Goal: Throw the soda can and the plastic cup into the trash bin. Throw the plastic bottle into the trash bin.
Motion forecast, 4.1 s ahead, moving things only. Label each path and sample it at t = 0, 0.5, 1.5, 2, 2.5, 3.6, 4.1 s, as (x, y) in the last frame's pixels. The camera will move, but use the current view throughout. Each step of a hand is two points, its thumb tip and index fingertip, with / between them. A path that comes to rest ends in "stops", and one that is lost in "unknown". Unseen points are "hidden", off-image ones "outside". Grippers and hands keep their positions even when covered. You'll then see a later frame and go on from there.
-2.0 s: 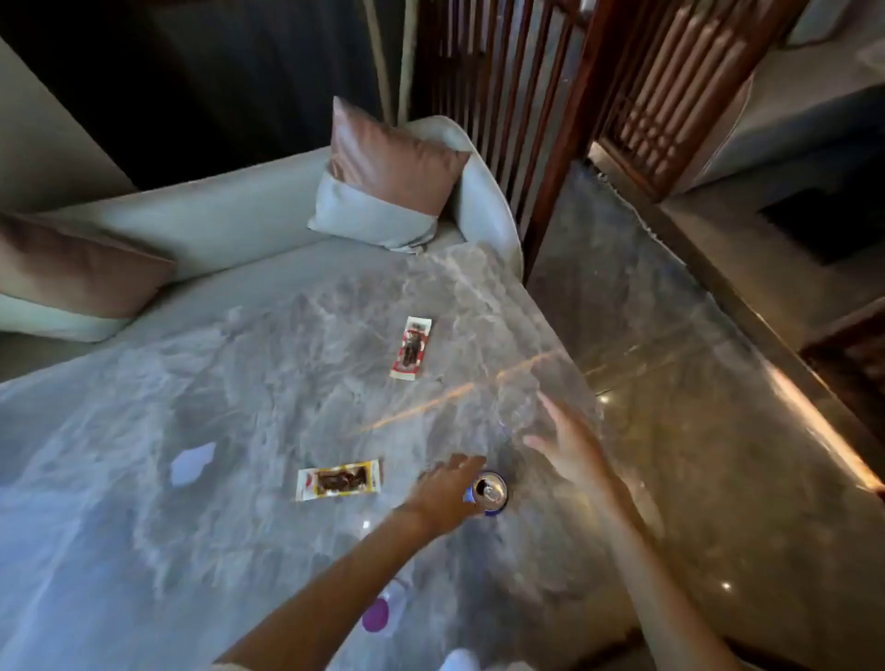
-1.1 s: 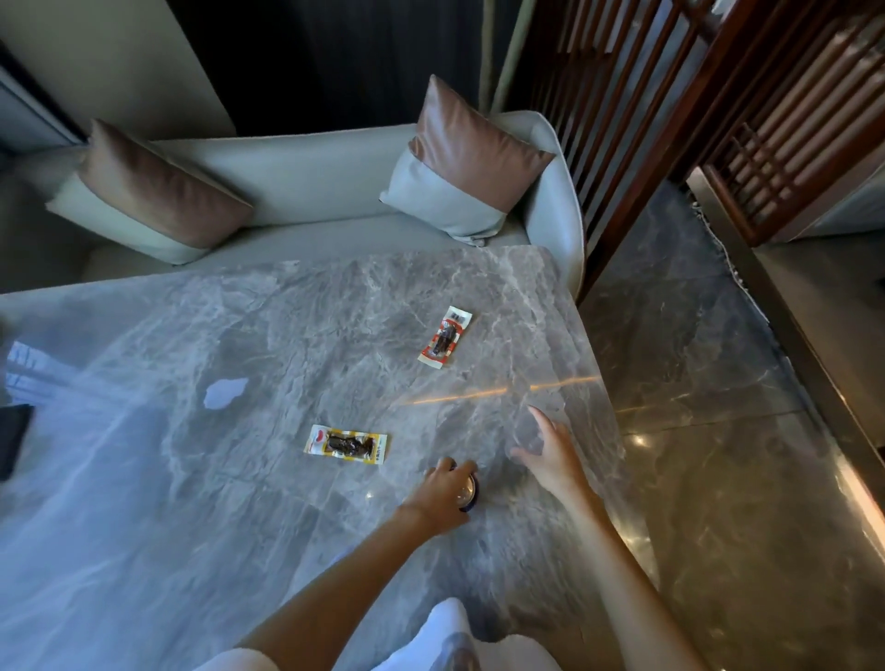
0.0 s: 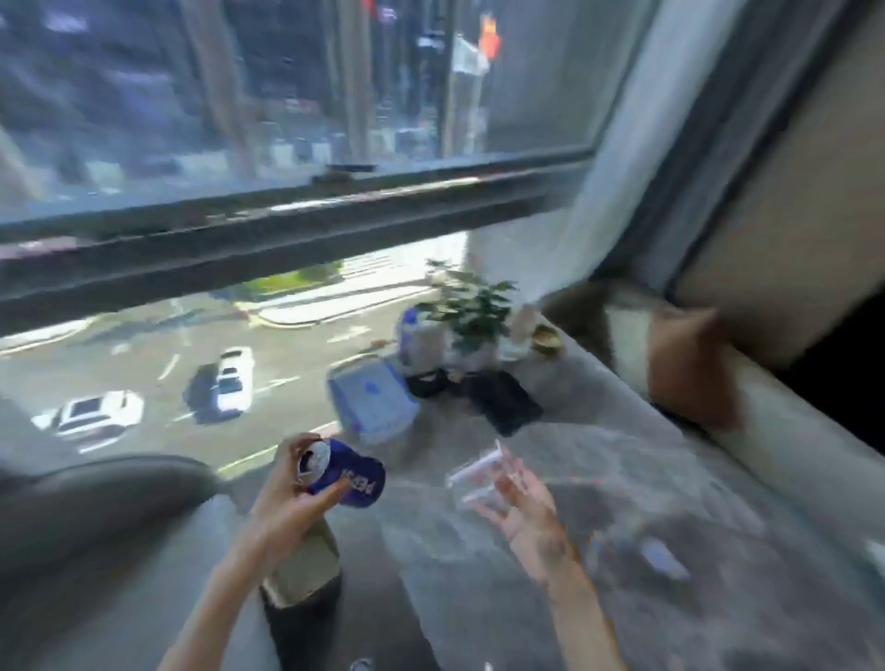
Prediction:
blue Pepsi can: (343, 473) (105, 524) (287, 560) (308, 551) stops
clear plastic cup: (480, 479) (253, 448) (301, 534) hidden hidden hidden hidden
left hand: (356, 491)/(331, 446) (97, 523)/(8, 498) (289, 550)/(270, 552) (291, 560)/(279, 543) (253, 556)/(247, 543) outside outside
right hand: (486, 484)/(486, 463) (254, 450)/(263, 422) (294, 543)/(303, 518) (301, 561)/(302, 531) (271, 534)/(282, 509) outside outside

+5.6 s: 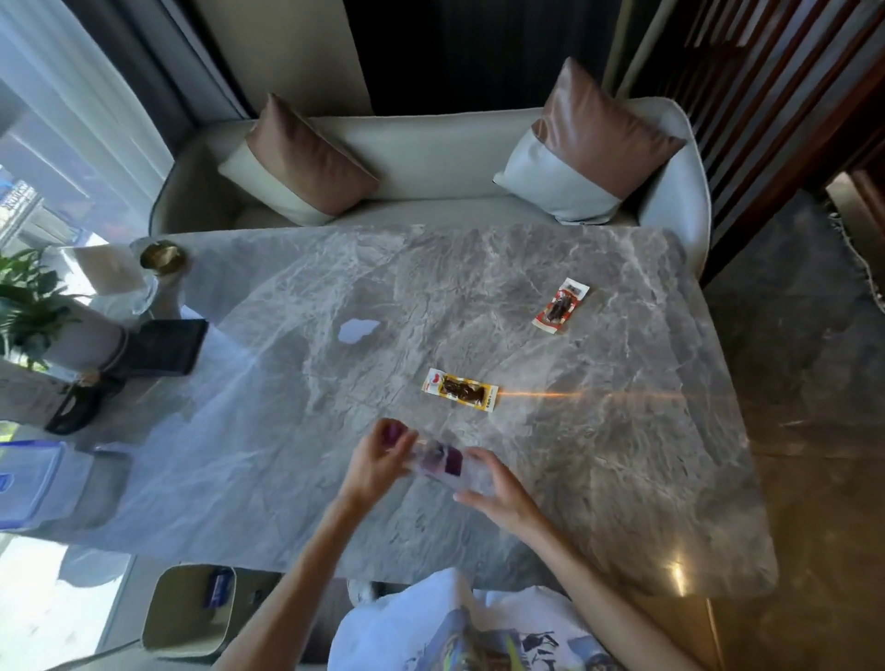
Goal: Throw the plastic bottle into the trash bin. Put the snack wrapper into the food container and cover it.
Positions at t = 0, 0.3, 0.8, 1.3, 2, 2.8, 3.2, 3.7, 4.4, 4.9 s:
clear plastic bottle with purple cap: (440, 459) (332, 453) outside outside (192, 605) (227, 601) stops
left hand: (415, 433)/(408, 438) (252, 458)/(275, 465) outside outside (150, 620)/(164, 626) (173, 628)/(179, 626) outside (104, 634)/(107, 629) (195, 423)/(206, 410) (156, 426)/(168, 419)
right hand: (452, 497)/(462, 455) (354, 464)/(366, 424) (0, 573)/(7, 558) outside (188, 589)/(199, 592) (188, 607)/(193, 593) (105, 655)/(105, 634) (144, 601)/(160, 560) (314, 429)/(339, 405) (321, 401)/(336, 379)

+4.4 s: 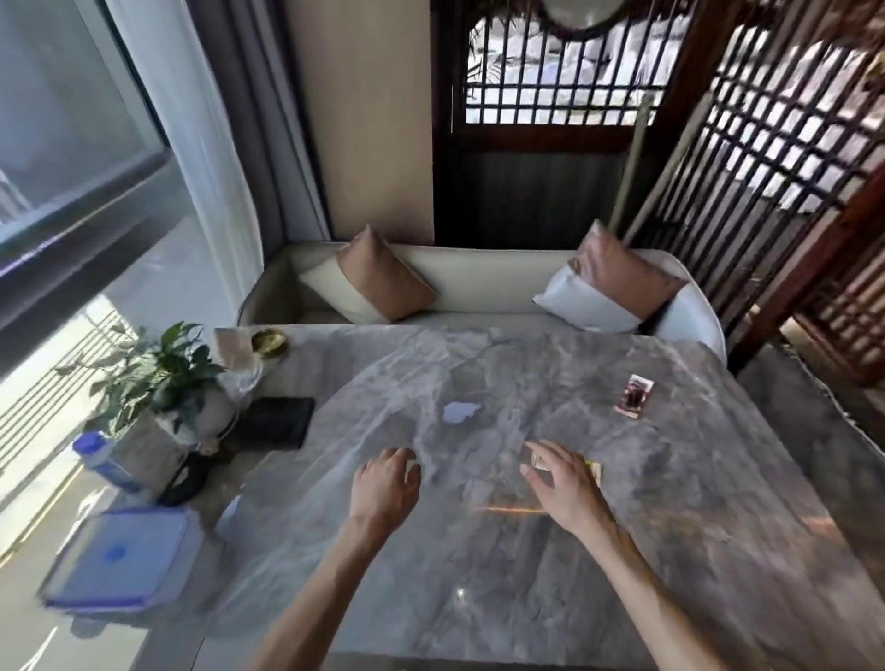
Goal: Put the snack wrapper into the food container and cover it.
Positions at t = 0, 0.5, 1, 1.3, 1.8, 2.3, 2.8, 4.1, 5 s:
clear food container with blue clips: (127, 564) (127, 564) (127, 564) (127, 564) (126, 559) (221, 540) (455, 525) (475, 554) (478, 550)
clear container lid with blue label: (118, 555) (118, 555) (118, 555) (118, 555) (115, 553) (208, 529) (449, 510) (476, 538) (651, 601)
left hand: (416, 464)/(412, 457) (371, 469)/(370, 466) (251, 507)/(256, 519) (79, 571)/(72, 572) (37, 595)/(49, 607) (163, 559)/(165, 563) (416, 512)/(414, 503) (432, 550)/(440, 546) (436, 511)/(441, 503)
right hand: (525, 469)/(530, 453) (510, 451)/(512, 436) (408, 453)/(406, 440) (247, 494)/(248, 478) (133, 509)/(160, 493) (230, 503)/(242, 508) (483, 515)/(481, 519) (520, 527)/(521, 534) (684, 606)/(696, 604)

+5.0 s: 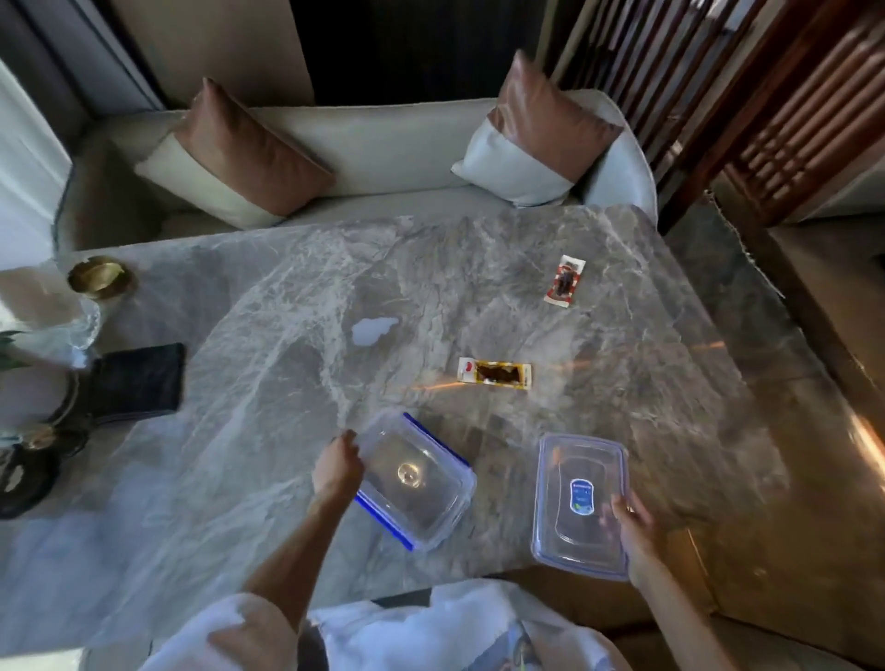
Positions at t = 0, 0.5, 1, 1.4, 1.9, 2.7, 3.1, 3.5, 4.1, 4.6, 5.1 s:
yellow snack wrapper: (495, 372) (495, 372) (495, 372) (495, 372) (495, 372) (513, 362) (565, 280) (556, 292) (564, 331) (559, 368) (438, 433)
clear food container with blue clips: (408, 480) (379, 495) (378, 493) stops
clear container lid with blue label: (581, 501) (475, 470) (475, 472) (477, 474) (465, 461) stops
left hand: (351, 460)/(358, 447) (321, 523)/(325, 514) (318, 517)/(321, 508) (319, 522)/(323, 515) (396, 384)/(406, 383) (494, 353)/(489, 358) (558, 285)/(556, 295) (556, 295)/(551, 306) (548, 323)/(551, 316) (545, 356)/(538, 356) (406, 439)/(399, 438)
right hand: (612, 501)/(622, 492) (498, 460)/(511, 450) (498, 472)/(506, 457) (499, 476)/(512, 460) (546, 401)/(557, 398) (547, 355)/(554, 343) (586, 251)/(581, 248) (573, 260)/(569, 257) (603, 314)/(602, 309) (600, 352)/(595, 346) (481, 414)/(479, 412)

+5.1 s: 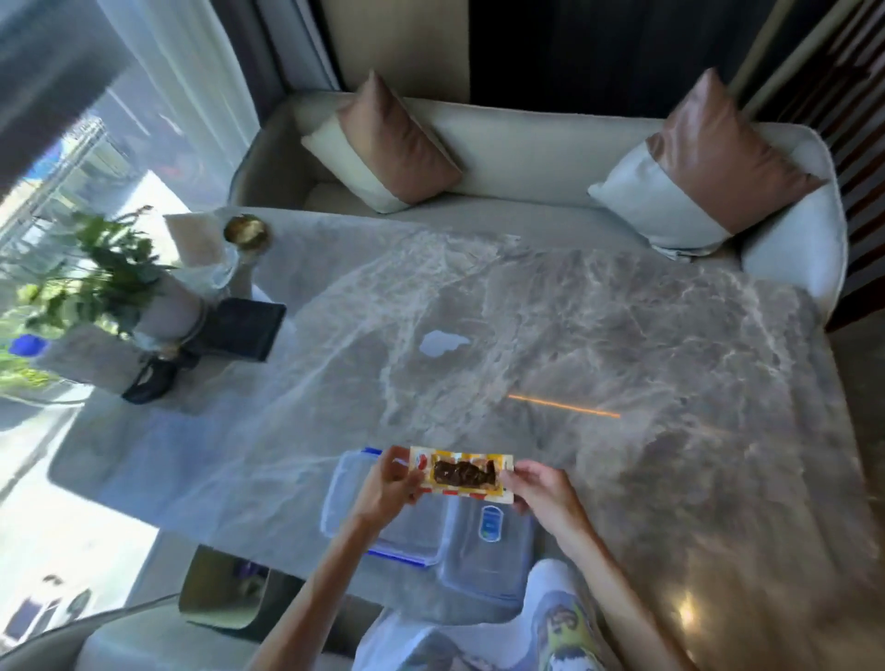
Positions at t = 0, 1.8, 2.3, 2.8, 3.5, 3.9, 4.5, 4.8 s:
yellow snack wrapper: (462, 473) (408, 506) stops
clear container lid with blue label: (489, 528) (490, 525) (491, 530) (465, 427) (399, 502) (402, 497) (401, 500) (403, 505)
left hand: (422, 472)/(414, 469) (452, 466)/(460, 459) (489, 494)/(499, 466) (397, 415)/(387, 407) (328, 507)/(307, 511) (332, 498)/(324, 495) (347, 488)/(342, 443) (399, 460)/(404, 424)
right hand: (504, 477)/(502, 474) (505, 581)/(501, 574) (498, 614)/(497, 611) (503, 468)/(502, 457) (436, 525)/(453, 504) (436, 516)/(454, 497) (412, 504)/(468, 484) (417, 506)/(468, 492)

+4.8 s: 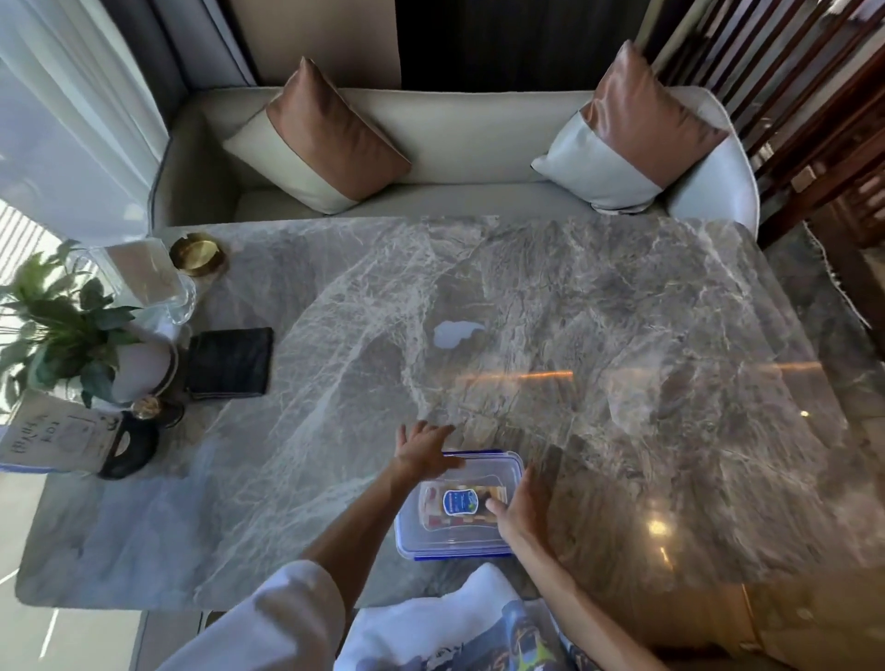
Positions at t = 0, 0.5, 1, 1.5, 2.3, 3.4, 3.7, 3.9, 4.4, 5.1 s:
yellow snack wrapper: (463, 505) (463, 505) (463, 505) (463, 505) (463, 505) (478, 523) (488, 528) (476, 520) (292, 513) (152, 542)
clear food container with blue clips: (460, 508) (461, 506) (464, 508) (462, 513) (461, 510) (484, 532) (491, 531) (474, 529) (257, 526) (89, 566)
clear container lid with blue label: (460, 502) (461, 502) (463, 502) (461, 508) (461, 504) (482, 521) (490, 520) (473, 519) (253, 517) (81, 559)
left hand: (463, 458)/(451, 421) (462, 461)/(467, 443) (454, 521)/(450, 475) (448, 625)/(434, 517) (436, 596)/(435, 531) (451, 539)/(434, 498) (474, 536)/(449, 501) (464, 550)/(435, 504) (224, 575)/(209, 546) (69, 612)/(48, 623)
right hand: (487, 498)/(529, 470) (488, 501)/(530, 470) (499, 512)/(538, 499) (492, 555)/(487, 579) (483, 598)/(471, 537) (519, 540)/(517, 523) (525, 539)/(525, 527) (514, 546)/(508, 543) (311, 505)/(301, 499) (127, 512)/(123, 509)

